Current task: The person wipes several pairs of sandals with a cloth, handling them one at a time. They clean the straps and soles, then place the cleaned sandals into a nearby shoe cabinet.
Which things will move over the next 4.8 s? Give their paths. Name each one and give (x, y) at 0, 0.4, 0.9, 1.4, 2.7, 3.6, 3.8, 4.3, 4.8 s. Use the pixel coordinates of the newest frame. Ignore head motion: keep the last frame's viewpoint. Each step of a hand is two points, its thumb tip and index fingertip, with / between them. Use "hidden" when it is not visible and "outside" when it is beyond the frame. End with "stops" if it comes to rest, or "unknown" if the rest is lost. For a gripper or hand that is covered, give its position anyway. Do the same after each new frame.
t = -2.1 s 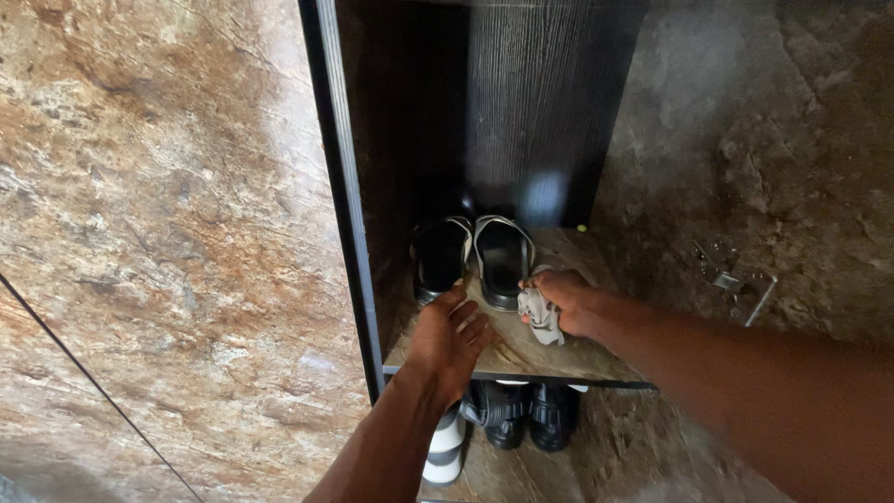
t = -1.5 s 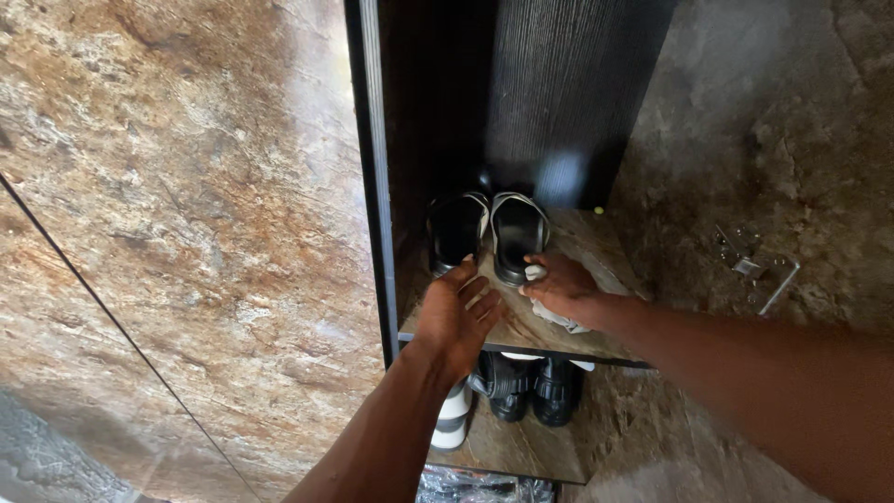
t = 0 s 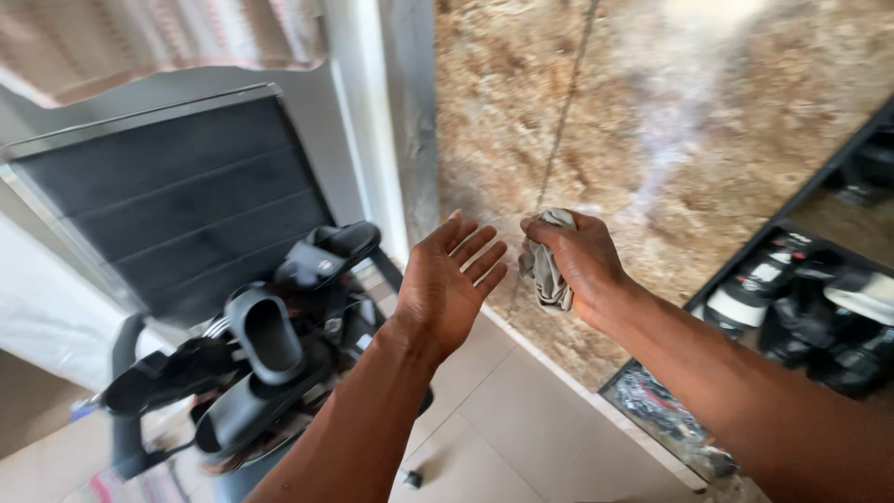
grey cloth: (546, 260) (424, 319) (385, 293) (375, 275) (389, 370) (373, 326) (358, 290) (333, 196) (209, 201)
black sandal with metal buckle: (356, 324) (356, 324) (356, 324) (356, 324) (368, 332) (326, 311) (296, 283) (274, 248) (253, 235)
left hand: (456, 218)/(472, 226) (311, 286)/(349, 284) (280, 282)/(312, 282) (279, 291)/(302, 297) (233, 371)/(260, 381) (247, 321)/(282, 347) (212, 269)/(281, 257) (181, 232)/(261, 214) (150, 226)/(239, 199)
right hand: (525, 223)/(528, 232) (400, 286)/(404, 293) (358, 268)/(365, 276) (346, 258)/(353, 262) (369, 354)/(372, 360) (345, 310)/(347, 318) (325, 275)/(334, 280) (310, 174)/(312, 183) (228, 234)/(209, 214)

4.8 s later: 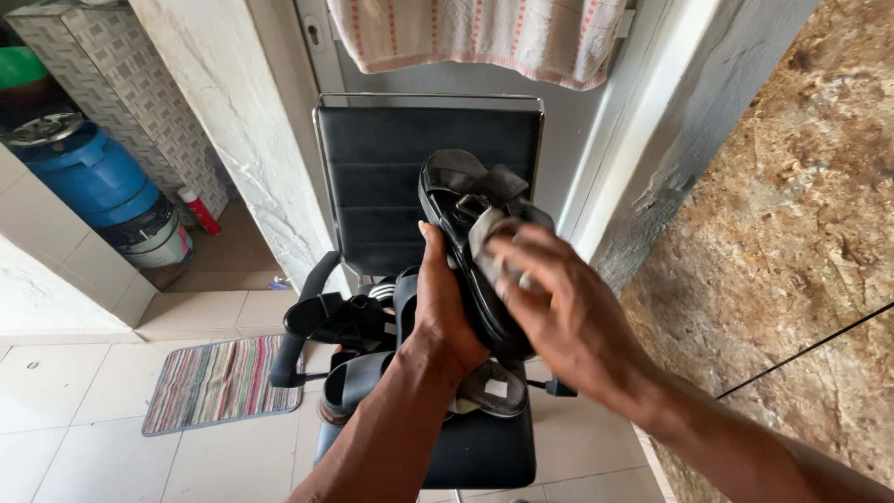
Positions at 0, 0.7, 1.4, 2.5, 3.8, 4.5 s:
grey cloth: (496, 245) (416, 338) (356, 268) (435, 254) (446, 294) (403, 262)
black sandal with metal buckle: (472, 245) (376, 271) (318, 238) (350, 235) (388, 242) (390, 236)
left hand: (422, 231)/(505, 233) (318, 242)/(409, 242) (323, 236)/(396, 248) (294, 220)/(354, 218) (335, 242)/(392, 226) (376, 247)/(400, 248)
right hand: (502, 291)/(487, 254) (454, 345)/(428, 354) (369, 308)/(359, 285) (439, 290)/(438, 266) (421, 281)/(436, 261) (387, 283)/(403, 259)

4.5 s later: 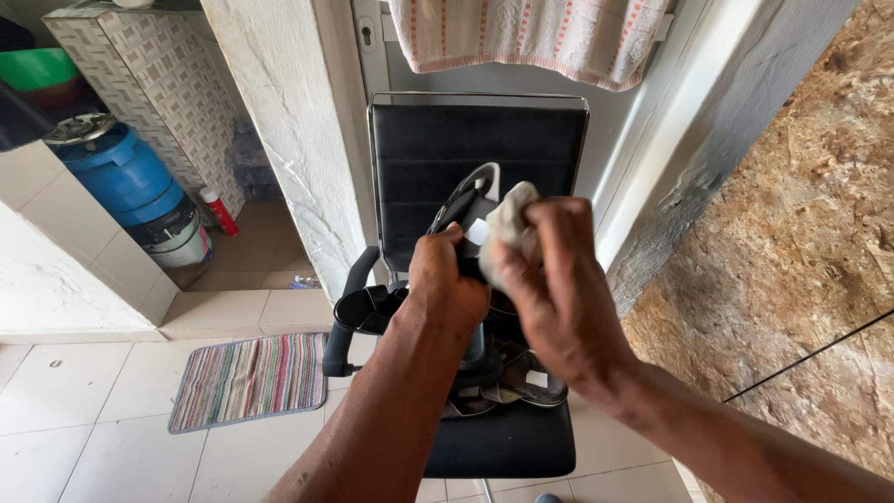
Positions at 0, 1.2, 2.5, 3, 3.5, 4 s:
grey cloth: (510, 232) (532, 204) (539, 178) (570, 219) (556, 226) (565, 203)
black sandal with metal buckle: (468, 217) (489, 210) (503, 217) (535, 250) (524, 258) (522, 272)
left hand: (453, 227)/(471, 230) (464, 218)/(492, 212) (483, 225)/(506, 219) (507, 242)/(536, 251) (478, 249)/(523, 264) (486, 262)/(526, 291)
right hand: (498, 251)/(508, 230) (528, 199)/(522, 208) (532, 192)/(524, 190) (567, 218)/(561, 215) (552, 222)/(554, 224) (554, 215)/(561, 206)

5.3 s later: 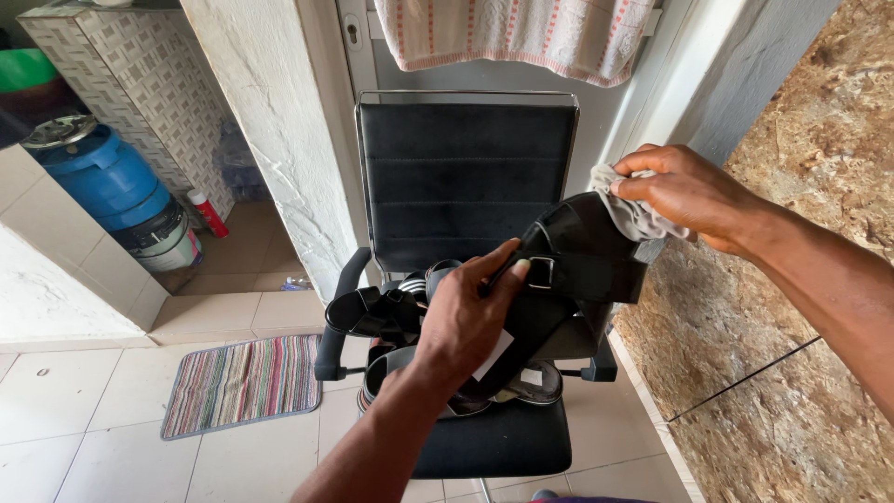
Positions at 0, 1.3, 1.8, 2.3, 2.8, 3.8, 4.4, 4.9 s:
grey cloth: (631, 207) (560, 213) (634, 201) (581, 192) (656, 243) (628, 162) (515, 269) (528, 207)
black sandal with metal buckle: (559, 286) (570, 296) (574, 287) (572, 287) (573, 277) (578, 284) (530, 285) (528, 284)
left hand: (525, 265)/(515, 245) (550, 274)/(539, 246) (550, 269)/(539, 244) (551, 266)/(539, 240) (544, 260)/(526, 241) (530, 246)/(583, 295) (471, 245)/(538, 280) (476, 234)/(526, 235)
right hand: (616, 190)/(611, 185) (577, 226)/(566, 222) (636, 194)/(628, 197) (593, 202)/(588, 200) (647, 216)/(640, 213) (627, 140)/(613, 148) (531, 307)/(517, 285) (527, 234)/(527, 217)

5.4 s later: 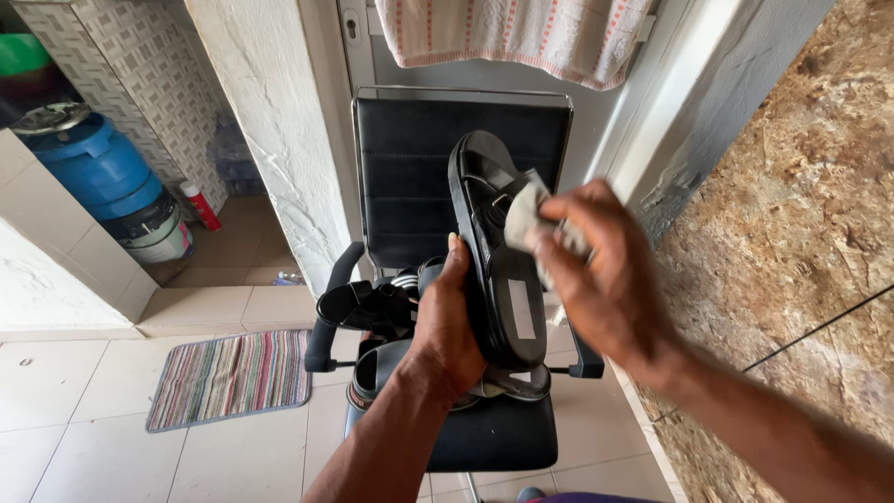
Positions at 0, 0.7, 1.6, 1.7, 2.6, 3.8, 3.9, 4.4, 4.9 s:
grey cloth: (535, 222) (487, 233) (510, 210) (541, 195) (564, 229) (544, 234) (550, 237) (582, 254) (540, 247)
black sandal with metal buckle: (496, 251) (498, 282) (504, 283) (510, 285) (507, 293) (509, 278) (504, 280) (486, 267) (474, 273)
left hand: (453, 238)/(510, 243) (429, 238)/(506, 247) (436, 234)/(517, 251) (440, 235)/(511, 248) (434, 245)/(507, 252) (435, 233)/(499, 247) (430, 244)/(494, 250) (403, 249)/(485, 236) (391, 259)/(470, 251)
right hand: (531, 237)/(536, 234) (495, 255)/(492, 248) (520, 232)/(517, 219) (549, 196)/(548, 184) (563, 200)/(553, 198) (550, 260)/(543, 256) (541, 271)/(524, 253) (595, 223)/(572, 223) (533, 260)/(533, 270)

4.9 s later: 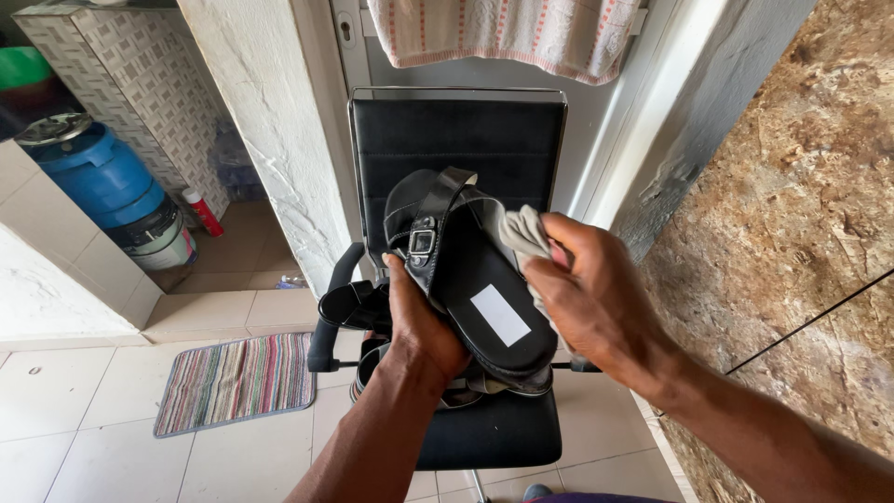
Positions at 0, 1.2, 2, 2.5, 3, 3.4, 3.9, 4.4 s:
grey cloth: (528, 240) (468, 274) (494, 230) (493, 222) (510, 207) (498, 193) (464, 160) (512, 186)
black sandal with metal buckle: (468, 270) (456, 249) (462, 243) (457, 242) (472, 244) (483, 251) (490, 265) (509, 288)
left hand: (386, 258)/(463, 248) (390, 245)/(484, 239) (396, 225)/(483, 214) (391, 218)/(477, 203) (404, 221)/(484, 219) (407, 217)/(490, 219) (412, 220)/(487, 224) (444, 229)/(505, 251)
right hand: (521, 253)/(522, 264) (498, 316)/(483, 299) (493, 319)/(489, 254) (489, 315)/(482, 259) (474, 269)/(487, 255) (475, 258)/(470, 225) (482, 236)/(503, 270) (527, 202)/(511, 175)

